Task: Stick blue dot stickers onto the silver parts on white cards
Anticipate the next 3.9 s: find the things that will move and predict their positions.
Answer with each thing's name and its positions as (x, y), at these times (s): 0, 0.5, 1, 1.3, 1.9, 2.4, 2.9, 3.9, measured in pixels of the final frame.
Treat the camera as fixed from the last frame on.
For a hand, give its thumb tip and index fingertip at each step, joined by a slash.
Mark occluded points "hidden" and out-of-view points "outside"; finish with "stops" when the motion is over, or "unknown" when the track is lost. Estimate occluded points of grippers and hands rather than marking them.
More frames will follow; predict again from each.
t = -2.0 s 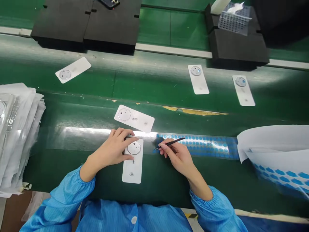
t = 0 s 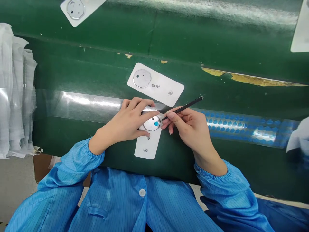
black tweezers: (182, 108) (183, 108) (183, 109) (183, 109) (218, 125) (183, 114) (183, 115) (169, 116)
white card with silver disc: (149, 135) (149, 135) (149, 135) (149, 135) (154, 134) (165, 134) (163, 136) (136, 98)
blue dot sticker: (156, 124) (156, 123) (157, 123) (157, 123) (158, 123) hidden hidden (132, 75)
left hand: (146, 132)/(156, 114) (146, 131)/(157, 114) (146, 132)/(157, 114) (146, 132)/(157, 113) (152, 130)/(154, 114) (165, 129)/(157, 111) (165, 131)/(161, 105) (130, 85)/(125, 76)
right hand: (166, 112)/(165, 117) (166, 112)/(165, 116) (166, 112)/(165, 116) (166, 113)/(164, 118) (198, 122)/(189, 118) (165, 120)/(168, 128) (166, 120)/(164, 126) (161, 115)/(156, 120)

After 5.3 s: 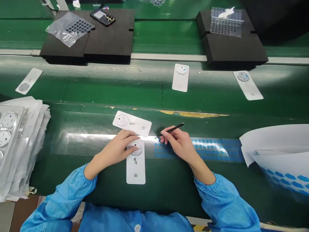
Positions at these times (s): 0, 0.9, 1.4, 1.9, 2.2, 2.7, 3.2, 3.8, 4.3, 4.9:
black tweezers: (171, 130) (173, 132) (164, 136) (159, 145) (169, 151) (165, 150) (165, 151) (157, 139) stops
blue dot sticker: hidden hidden (147, 142) (141, 153) (138, 143) (137, 142) (138, 143) (138, 149) stops
left hand: (137, 150)/(141, 141) (134, 160)/(138, 142) (134, 159)/(138, 142) (140, 157)/(141, 152) (136, 146)/(139, 147) (135, 146)/(138, 158) (136, 147)/(140, 157) (134, 158)/(136, 142) (135, 158)/(137, 141) (135, 156)/(137, 141)
right hand: (163, 132)/(162, 135) (164, 133)/(164, 135) (155, 138)/(155, 138) (149, 148)/(149, 150) (156, 148)/(157, 147) (157, 147)/(158, 147) (155, 147)/(156, 148) (146, 140)/(147, 143) stops

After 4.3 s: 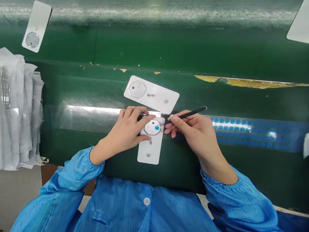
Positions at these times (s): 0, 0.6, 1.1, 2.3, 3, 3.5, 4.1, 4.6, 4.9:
black tweezers: (185, 115) (186, 115) (185, 115) (190, 142) (190, 122) (182, 126) (174, 134) (159, 138) (158, 137)
white card with silver disc: (151, 140) (152, 140) (152, 139) (152, 137) (152, 139) (162, 146) (152, 141) (138, 135) (132, 126)
blue dot sticker: (157, 128) (157, 127) (157, 127) (157, 124) (156, 126) (157, 126) (159, 124) (172, 92) (182, 67)
left hand: (148, 136)/(153, 118) (148, 135)/(153, 118) (148, 135)/(153, 117) (148, 132)/(156, 113) (150, 135)/(151, 118) (168, 144)/(158, 125) (162, 131)/(156, 114) (141, 114)/(137, 108) (131, 106)/(126, 100)
right hand: (169, 116)/(168, 121) (169, 115)/(169, 121) (168, 116)/(168, 120) (171, 134)/(169, 134) (178, 125)/(172, 120) (163, 131)/(161, 132) (159, 138)/(155, 137) (147, 142)/(145, 143) (147, 141)/(145, 142)

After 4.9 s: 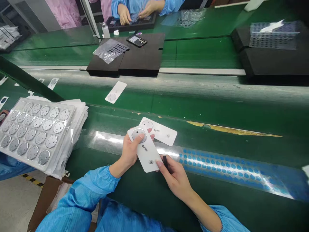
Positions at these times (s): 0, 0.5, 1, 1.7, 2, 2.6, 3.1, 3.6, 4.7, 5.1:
black tweezers: (165, 160) (204, 131) (238, 116) (202, 146) (202, 147) (186, 150) (185, 149) (184, 150) (181, 154) (181, 156)
white card with silver disc: (145, 149) (180, 115) (226, 98) stops
white card with silver disc: (116, 92) (116, 92) (120, 91) (166, 158) (162, 166) (160, 164) (161, 162) (161, 163) (175, 164) (174, 166)
blue dot sticker: (175, 117) (182, 98) (230, 90) stops
blue dot sticker: hidden hidden hidden hidden hidden (165, 154) (165, 154) (165, 155) (172, 154) hidden
left hand: (146, 134)/(142, 131) (136, 115)/(134, 107) (121, 102)/(111, 95) (164, 148)/(166, 144) (157, 159)/(164, 148) (156, 162)/(160, 150) (157, 161)/(160, 149) (156, 161)/(161, 150) (174, 167)/(164, 150) (172, 169)/(165, 152)
right hand: (157, 162)/(155, 164) (192, 130)/(191, 138) (231, 117)/(223, 119) (192, 146)/(188, 150) (191, 147)/(189, 150) (174, 149)/(173, 153) (173, 149)/(173, 153) (173, 149)/(173, 153) (171, 159)/(169, 160) (169, 157)/(173, 165)

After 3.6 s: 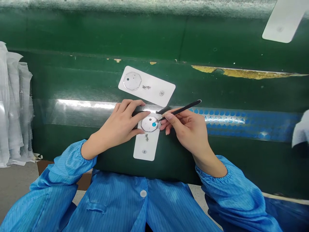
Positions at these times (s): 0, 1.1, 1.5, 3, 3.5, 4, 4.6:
black tweezers: (180, 111) (175, 119) (174, 120) (156, 131) (277, 16) (253, 60) (207, 108)
white card with silver disc: (147, 137) (168, 143) (167, 144) (137, 131) outside outside outside
white card with silver disc: (147, 86) (147, 86) (147, 86) (147, 86) (143, 89) (144, 89) (141, 135)
blue dot sticker: (154, 124) (161, 123) hidden hidden outside outside outside
left hand: (142, 129)/(148, 114) (164, 136)/(152, 115) (160, 137)/(153, 118) (144, 110)/(132, 97) (141, 100)/(131, 68) (131, 101)/(132, 80) (150, 118)/(152, 111)
right hand: (164, 113)/(163, 117) (160, 127)/(157, 127) (159, 125)/(162, 132) (146, 137)/(148, 138) (252, 25)/(227, 55) (243, 61)/(223, 65) (194, 111)/(186, 114)

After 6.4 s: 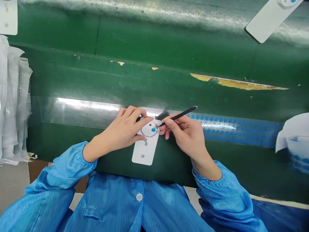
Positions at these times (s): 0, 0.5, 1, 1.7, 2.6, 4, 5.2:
black tweezers: (178, 116) (177, 116) (177, 116) (180, 136) (176, 125) (182, 127) (184, 127)
white card with silver disc: (146, 142) (147, 142) (146, 142) (147, 141) (160, 143) (162, 139) (164, 136)
blue dot sticker: (154, 130) (154, 130) (154, 130) (152, 131) hidden (165, 125) (168, 124)
left hand: (143, 136)/(150, 121) (143, 135)/(150, 120) (143, 135)/(151, 121) (142, 135)/(150, 119) (161, 144)/(157, 125) unknown
right hand: (164, 119)/(162, 123) (165, 119)/(163, 122) (164, 119)/(163, 123) (164, 135)/(161, 134) (160, 131)/(162, 137) (170, 134)/(166, 133) (171, 132)/(165, 130)

